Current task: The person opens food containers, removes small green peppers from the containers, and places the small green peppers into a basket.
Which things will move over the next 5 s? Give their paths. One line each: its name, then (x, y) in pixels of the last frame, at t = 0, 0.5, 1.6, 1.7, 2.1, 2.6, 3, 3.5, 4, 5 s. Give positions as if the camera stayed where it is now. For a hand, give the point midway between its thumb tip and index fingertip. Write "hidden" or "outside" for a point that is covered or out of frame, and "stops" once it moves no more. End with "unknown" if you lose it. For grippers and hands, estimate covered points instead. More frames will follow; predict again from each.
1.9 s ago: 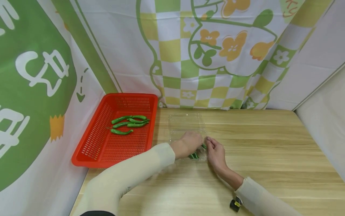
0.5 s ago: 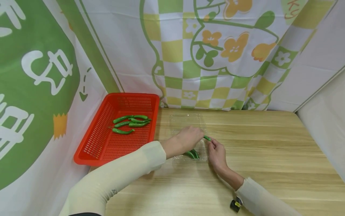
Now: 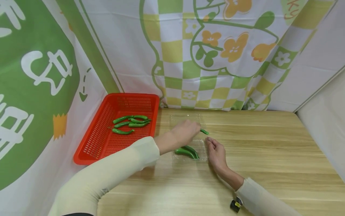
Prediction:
thin green pepper: (202, 130) (192, 124) (150, 113) (147, 114) (138, 121) (137, 129) (137, 132) (139, 135) (139, 134) (137, 133)
left hand: (188, 132) (178, 126) (140, 117) (137, 117) (131, 120) (130, 129) (132, 131) (136, 132) (135, 130) (131, 128)

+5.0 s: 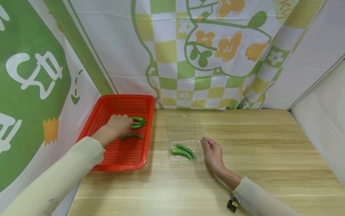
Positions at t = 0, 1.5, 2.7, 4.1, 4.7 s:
slender green pepper: (187, 149) (187, 149) (187, 149) (194, 153) (196, 146)
left hand: (126, 130) (162, 122) (186, 136) (188, 147) (187, 149)

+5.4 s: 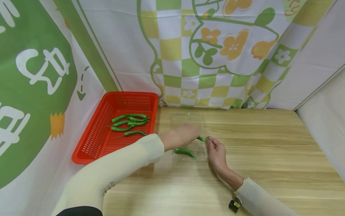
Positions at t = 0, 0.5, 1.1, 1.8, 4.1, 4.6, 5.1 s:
slender green pepper: (199, 138) (191, 133) (172, 129) (140, 128) hidden (120, 139) (120, 139)
left hand: (188, 138) (177, 135) (160, 130) (132, 129) unknown

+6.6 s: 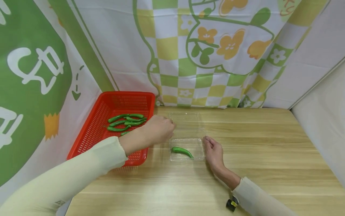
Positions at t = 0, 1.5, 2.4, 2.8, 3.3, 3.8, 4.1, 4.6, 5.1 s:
plump curved green pepper: (182, 151) (188, 154) (190, 149) (190, 143) (186, 132) (165, 124) (153, 124) (134, 127) (131, 137)
left hand: (165, 131) (182, 149) (182, 149) (182, 144) (173, 134) (153, 126) (142, 127) (127, 131) (124, 139)

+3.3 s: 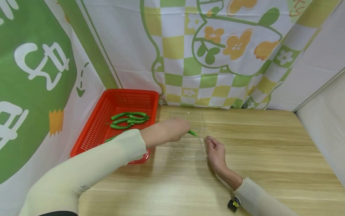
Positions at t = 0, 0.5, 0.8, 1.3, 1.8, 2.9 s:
plump curved green pepper: (189, 131) (169, 123) (156, 123) (138, 125) (134, 136) hidden
left hand: (176, 133) (157, 125) (146, 126) (131, 129) (127, 138) unknown

